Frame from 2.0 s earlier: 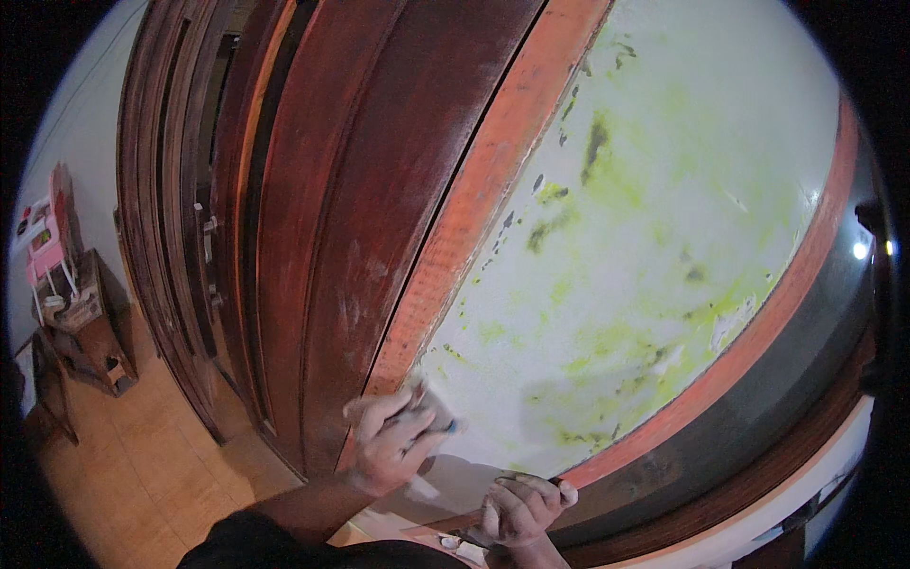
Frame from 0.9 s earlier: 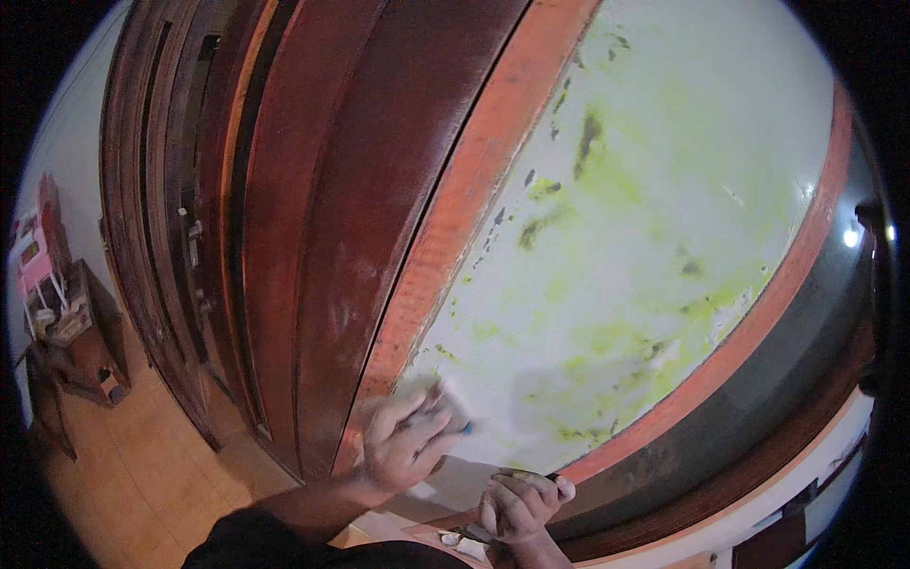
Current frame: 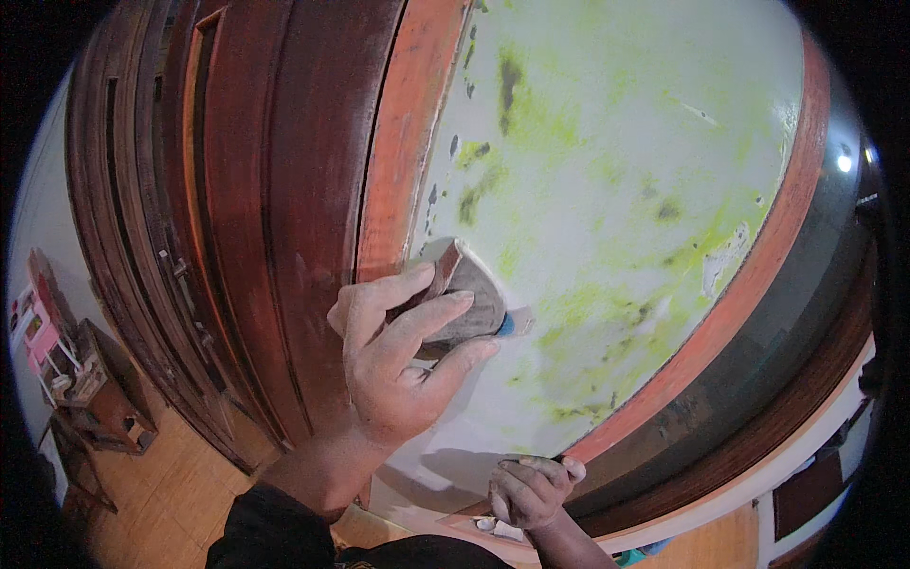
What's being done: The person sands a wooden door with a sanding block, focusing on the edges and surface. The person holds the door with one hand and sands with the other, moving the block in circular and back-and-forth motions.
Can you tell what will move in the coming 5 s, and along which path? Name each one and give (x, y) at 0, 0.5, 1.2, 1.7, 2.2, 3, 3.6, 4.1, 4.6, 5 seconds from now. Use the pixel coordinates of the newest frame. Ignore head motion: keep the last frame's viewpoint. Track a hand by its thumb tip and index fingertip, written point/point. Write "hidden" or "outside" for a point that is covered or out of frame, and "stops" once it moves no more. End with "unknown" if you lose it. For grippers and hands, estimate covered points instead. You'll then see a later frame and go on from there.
gray sandpaper-wrapped sanding block: (462, 299) (447, 351) (481, 296) (454, 319) (442, 400) (479, 287) (430, 433) stops
left hand: (458, 361)/(439, 325) (461, 385)/(441, 356) (477, 370)/(460, 334) (473, 374)/(453, 343) (462, 419)/(445, 400) (477, 349)/(458, 307) (427, 451)/(424, 444) stops
right hand: (498, 480)/(496, 480) (493, 486)/(492, 480) (490, 489)/(489, 480) (484, 487)/(486, 479) (491, 486)/(490, 481) (496, 483)/(494, 480) (523, 453)/(571, 410) (477, 465)/(524, 426) (426, 438)/(439, 380) (483, 413)/(510, 337)

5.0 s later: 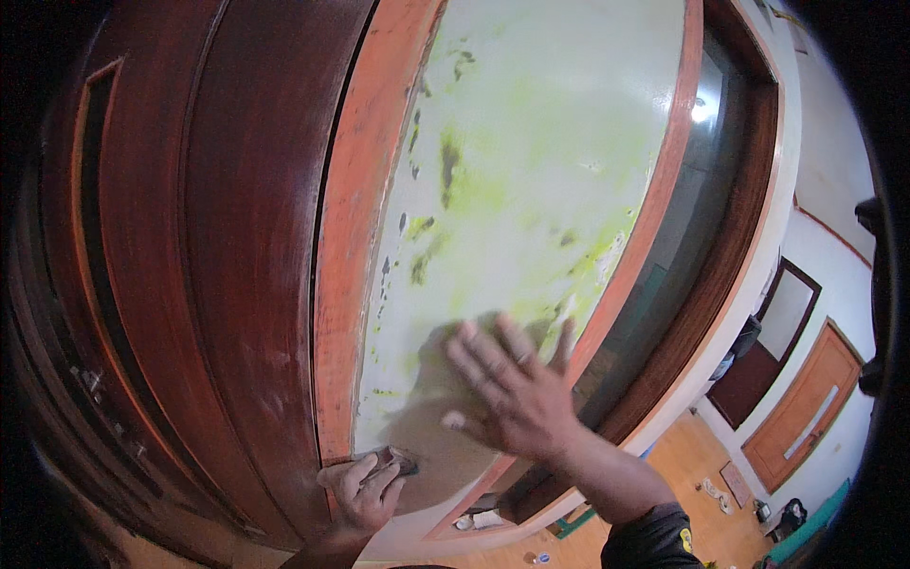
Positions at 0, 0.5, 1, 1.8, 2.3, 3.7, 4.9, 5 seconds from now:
gray sandpaper-wrapped sanding block: (394, 464) (392, 463) (385, 464) (354, 473) (371, 459) (419, 452) (411, 356) (404, 413)
left hand: (392, 482)/(393, 471) (386, 479)/(392, 469) (394, 481)/(383, 472) (369, 484)/(355, 472) (377, 476)/(370, 468) (404, 511)/(380, 460) (397, 259)/(437, 222) (400, 252)/(431, 203)
right hand: (445, 418)/(448, 340) (462, 310)/(510, 190) (450, 459)/(469, 408) (348, 487)/(352, 425) (437, 483)/(477, 441) (403, 469)/(449, 446) (382, 395)/(436, 357) (372, 418)/(428, 391)

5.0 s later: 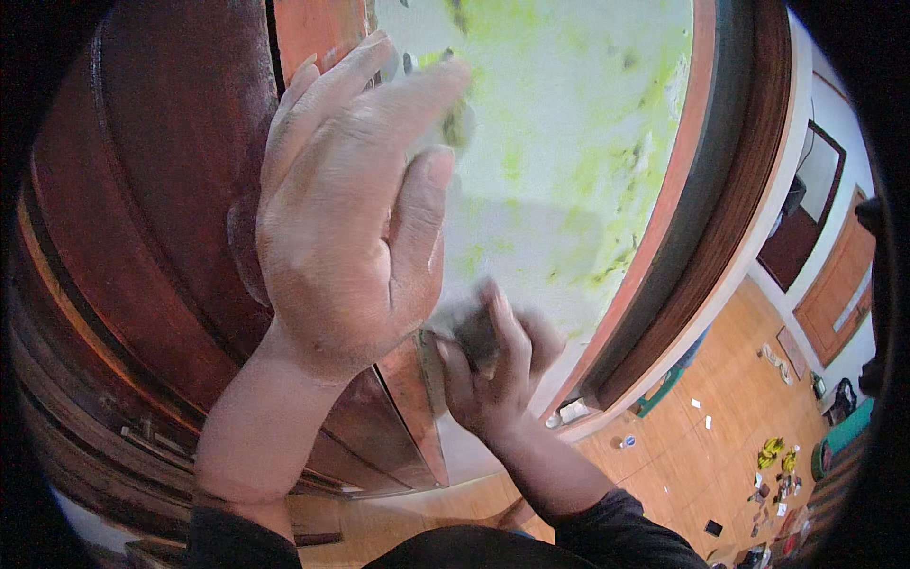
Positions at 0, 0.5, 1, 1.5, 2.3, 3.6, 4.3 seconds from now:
gray sandpaper-wrapped sanding block: (473, 329) (480, 328) (484, 347) (481, 355) (503, 243) (483, 298) (492, 276)
left hand: (422, 152)/(440, 85) (393, 178)/(373, 83) (376, 162)/(347, 81) (356, 128)/(352, 44) (370, 116)/(380, 34) (395, 170)/(402, 90) (412, 182)/(425, 123)
right hand: (442, 343)/(493, 298) (442, 338)/(502, 296) (445, 345)/(507, 305) (446, 346)/(509, 307) (459, 284)/(539, 225) (458, 317)/(513, 267) (458, 301)/(517, 258)

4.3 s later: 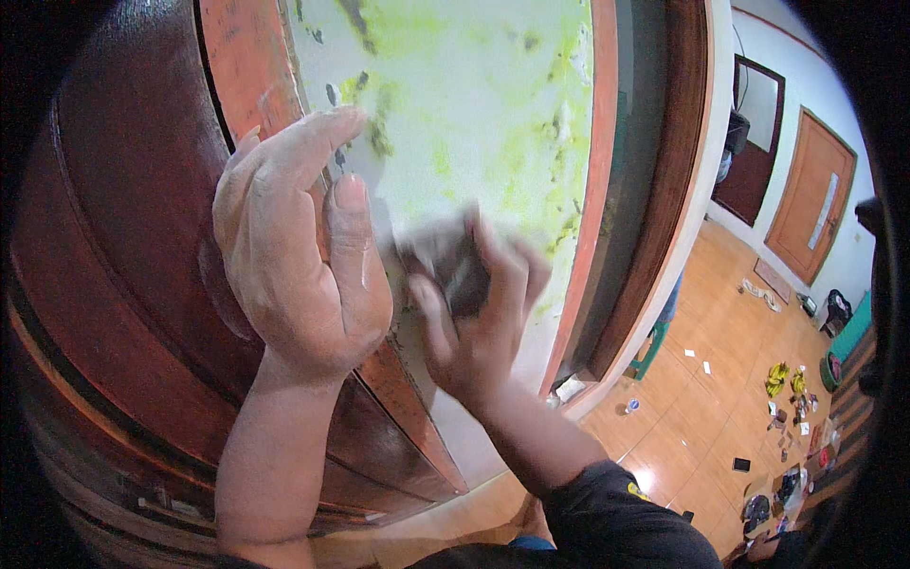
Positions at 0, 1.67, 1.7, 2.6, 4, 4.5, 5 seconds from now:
gray sandpaper-wrapped sanding block: (449, 263) (467, 381) (467, 380) (458, 313) (436, 273) (433, 310) (429, 339)
left hand: (348, 178)/(350, 123) (363, 189)/(363, 129) (365, 190)/(366, 130) (348, 198)/(351, 137) (373, 221)/(372, 168) (370, 221)/(366, 168) (352, 292)/(339, 167)
right hand: (423, 296)/(469, 240) (436, 372)/(482, 331) (437, 376)/(483, 334) (433, 335)/(484, 286) (419, 315)/(461, 260) (409, 336)/(450, 282) (406, 348)/(448, 300)

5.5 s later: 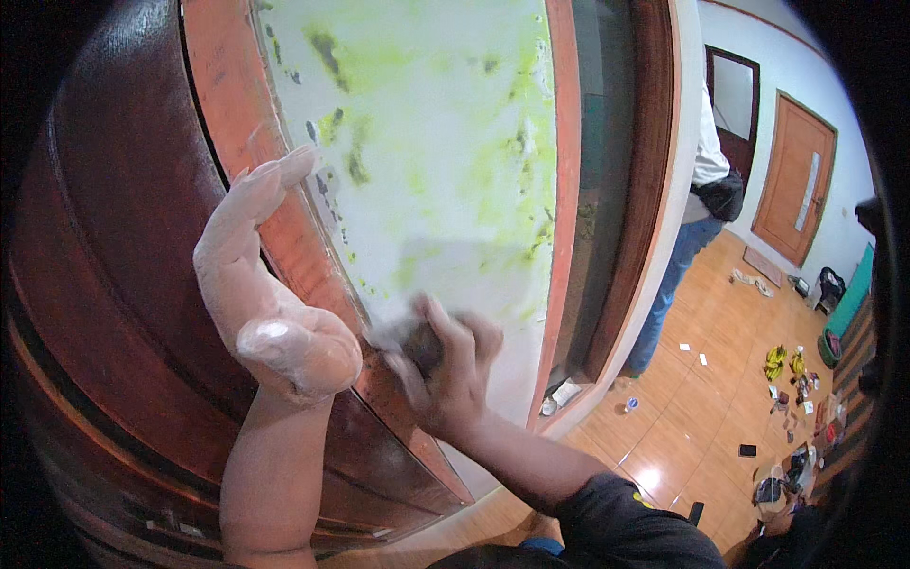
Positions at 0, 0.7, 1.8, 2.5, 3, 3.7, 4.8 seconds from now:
gray sandpaper-wrapped sanding block: (409, 339) (388, 274) (408, 360) (462, 439) (459, 432) (424, 379) (415, 353)
left hand: (258, 354)/(261, 165) (273, 323)/(260, 157) (290, 295)/(256, 152) (318, 339)/(256, 155) (321, 301)/(274, 164) (322, 283)/(286, 181) (342, 271)/(298, 190)
right hand: (396, 350)/(432, 296) (384, 328)/(428, 269) (395, 389)/(428, 347) (432, 443)/(470, 413) (438, 427)/(473, 398) (410, 396)/(442, 356) (404, 379)/(434, 334)

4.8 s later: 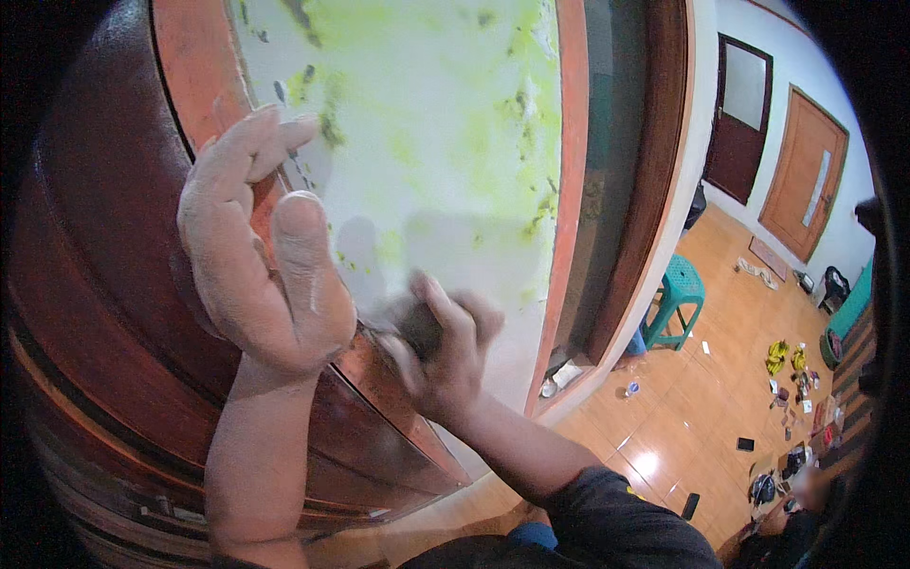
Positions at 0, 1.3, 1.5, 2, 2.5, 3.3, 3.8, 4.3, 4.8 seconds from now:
gray sandpaper-wrapped sanding block: (405, 319) (417, 385) (410, 384) (422, 386) (431, 388) (424, 355) (417, 339) (410, 315) (399, 308)
left hand: (297, 198)/(258, 116) (282, 193)/(255, 110) (280, 187)/(253, 109) (259, 186)/(243, 116) (283, 178)/(266, 103) (294, 174)/(274, 101) (306, 173)/(273, 96) stops
right hand: (394, 347)/(426, 298) (403, 391)/(435, 359) (397, 387)/(428, 354) (401, 391)/(431, 357) (408, 392)/(438, 359) (402, 375)/(436, 337) (403, 365)/(436, 319) (393, 350)/(426, 300) (391, 349)/(426, 303)

